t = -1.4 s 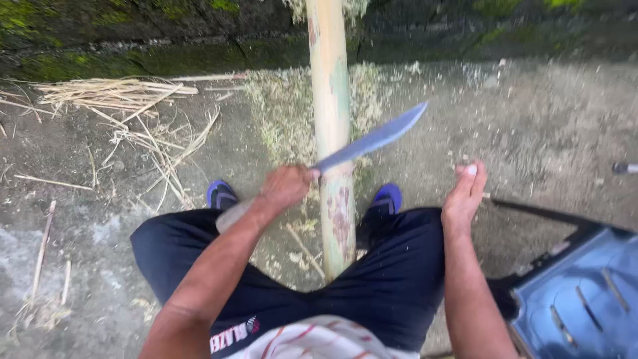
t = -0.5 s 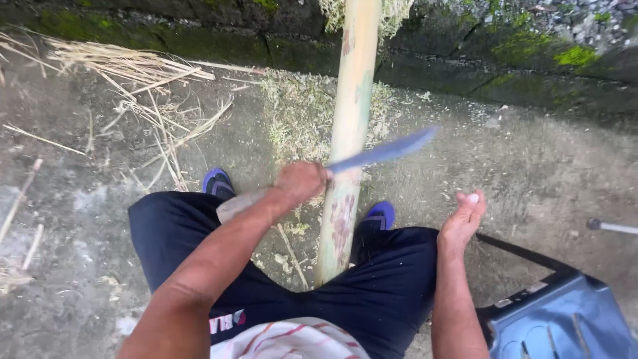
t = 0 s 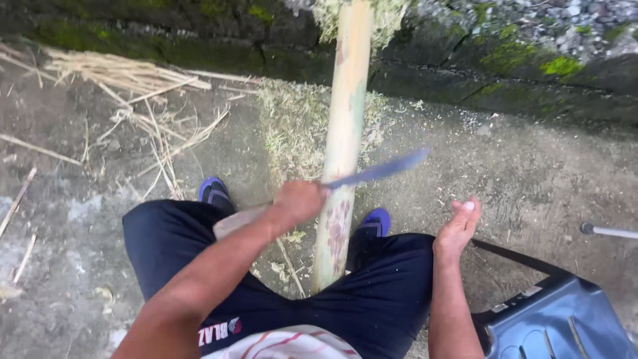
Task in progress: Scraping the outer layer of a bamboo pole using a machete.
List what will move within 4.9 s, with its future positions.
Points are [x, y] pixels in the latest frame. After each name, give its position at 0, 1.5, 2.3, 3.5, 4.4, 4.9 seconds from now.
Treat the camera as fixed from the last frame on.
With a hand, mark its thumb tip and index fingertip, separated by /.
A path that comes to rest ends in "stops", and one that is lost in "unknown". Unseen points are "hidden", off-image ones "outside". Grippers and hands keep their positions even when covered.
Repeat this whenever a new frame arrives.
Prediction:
machete with wooden handle: [329, 185] [321, 151] [320, 195] [309, 226] [308, 211] [312, 196]
left hand: [321, 193]/[320, 194] [317, 164]/[309, 179] [307, 203]/[296, 208] [265, 219]/[261, 219] [265, 208]/[264, 208] [271, 195]/[268, 197]
right hand: [469, 205]/[474, 197] [403, 153]/[425, 133] [377, 210]/[389, 205] [378, 226]/[376, 209] [393, 203]/[386, 196] [393, 197]/[385, 187]

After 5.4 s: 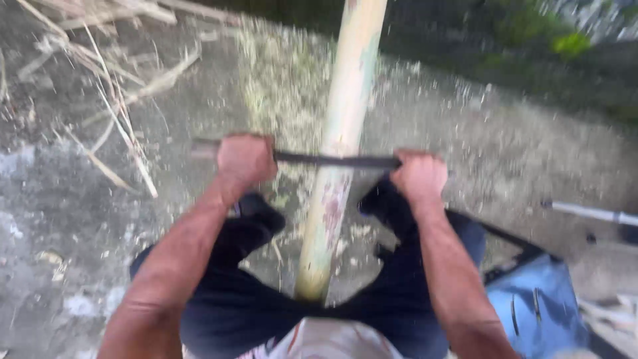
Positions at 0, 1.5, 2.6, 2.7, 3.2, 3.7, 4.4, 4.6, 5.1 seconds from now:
machete with wooden handle: [315, 160] [311, 162] [307, 178] [308, 163] [310, 178] [311, 173] [327, 157] [324, 170] [321, 137]
left hand: [266, 158]/[266, 155] [267, 163]/[264, 158] [271, 164]/[268, 160] [271, 169]/[266, 164] [270, 174]/[266, 169] [268, 159]/[266, 160] [272, 168]/[276, 165] [268, 171]/[271, 165] [265, 131]/[266, 128]
right hand: [402, 173]/[393, 159] [398, 174]/[391, 160] [391, 172]/[386, 159] [389, 170]/[386, 161] [392, 169]/[388, 159] [394, 163]/[389, 154] [397, 164]/[399, 159] [391, 173]/[393, 154] [407, 141]/[403, 124]

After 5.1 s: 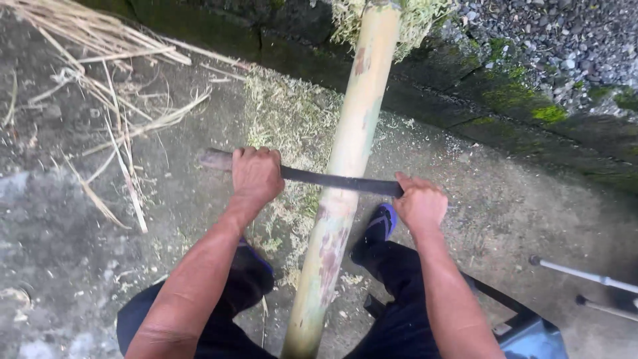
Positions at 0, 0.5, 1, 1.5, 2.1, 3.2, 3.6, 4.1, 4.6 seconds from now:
machete with wooden handle: [323, 179] [376, 23] [346, 149] [353, 161] [344, 167] [383, 34] [368, 81] [322, 202] [365, 84]
left hand: [272, 170]/[273, 167] [313, 5]/outside [298, 132]/[298, 124] [308, 147]/[301, 143] [317, 168]/[310, 156] [370, 39]/[344, 50] [352, 85]/[326, 95] [308, 205]/[284, 214] [341, 86]/[319, 102]
right hand: [401, 190]/[398, 174] [470, 44]/[469, 35] [415, 171]/[421, 145] [419, 175]/[423, 160] [418, 179]/[419, 163] [439, 43]/[452, 19] [416, 90]/[432, 63] [368, 211]/[382, 189] [416, 91]/[430, 72]

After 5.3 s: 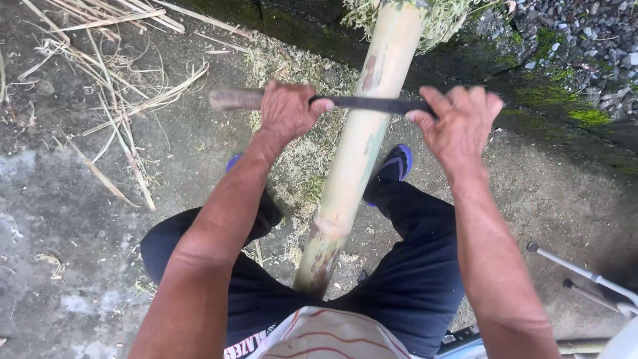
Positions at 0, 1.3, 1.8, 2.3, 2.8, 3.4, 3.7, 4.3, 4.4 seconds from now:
machete with wooden handle: [353, 102] [359, 86] [300, 197] [377, 11] [345, 97] [340, 91] [362, 10] [355, 23] [344, 58]
left hand: [330, 108]/[307, 113] [332, 91]/[311, 100] [286, 202]/[269, 201] [343, 22]/[322, 37] [315, 105]/[294, 115] [319, 88]/[296, 106] [339, 21]/[316, 29] [336, 32]/[309, 44] [325, 60]/[300, 76]
right hand: [409, 119]/[429, 93] [412, 98]/[432, 72] [350, 214]/[361, 192] [441, 9]/outside [395, 104]/[407, 77] [395, 97]/[408, 70] [419, 14]/outside [418, 28]/outside [400, 68]/[417, 38]

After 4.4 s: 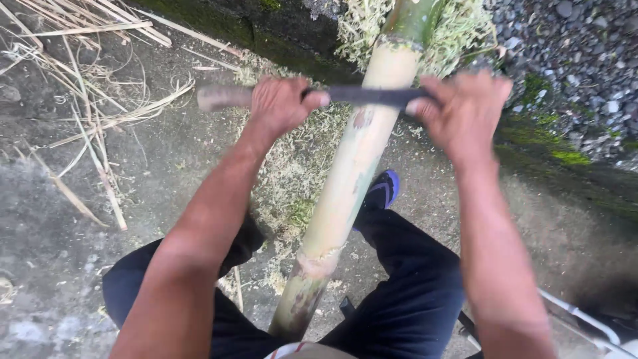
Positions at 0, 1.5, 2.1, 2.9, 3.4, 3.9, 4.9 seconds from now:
machete with wooden handle: [351, 95] [300, 223] [336, 132] [341, 133] [304, 234] [339, 138] [303, 235]
left hand: [330, 95]/[302, 107] [288, 225]/[265, 218] [320, 132]/[289, 140] [328, 140]/[297, 135] [291, 238]/[264, 235] [320, 138]/[288, 145] [290, 238]/[265, 230]
right hand: [410, 111]/[429, 83] [352, 246]/[366, 221] [397, 149]/[410, 123] [401, 152]/[418, 125] [361, 258]/[376, 234] [396, 155]/[410, 133] [359, 256]/[373, 233]

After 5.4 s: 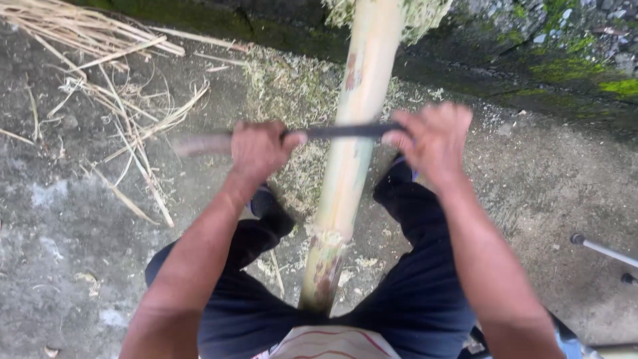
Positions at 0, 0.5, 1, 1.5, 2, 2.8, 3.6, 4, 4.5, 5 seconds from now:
machete with wooden handle: [321, 133] [346, 17] [318, 140] [305, 194] [342, 10] [294, 220] [349, 22] [314, 139] [300, 203] [339, 33]
left hand: [304, 137]/[278, 148] [334, 23]/[301, 23] [312, 144]/[283, 152] [300, 195]/[273, 195] [331, 15]/[299, 9] [291, 223]/[267, 218] [341, 32]/[304, 32] [314, 147]/[283, 150] [298, 205]/[269, 209] [328, 47]/[296, 42]

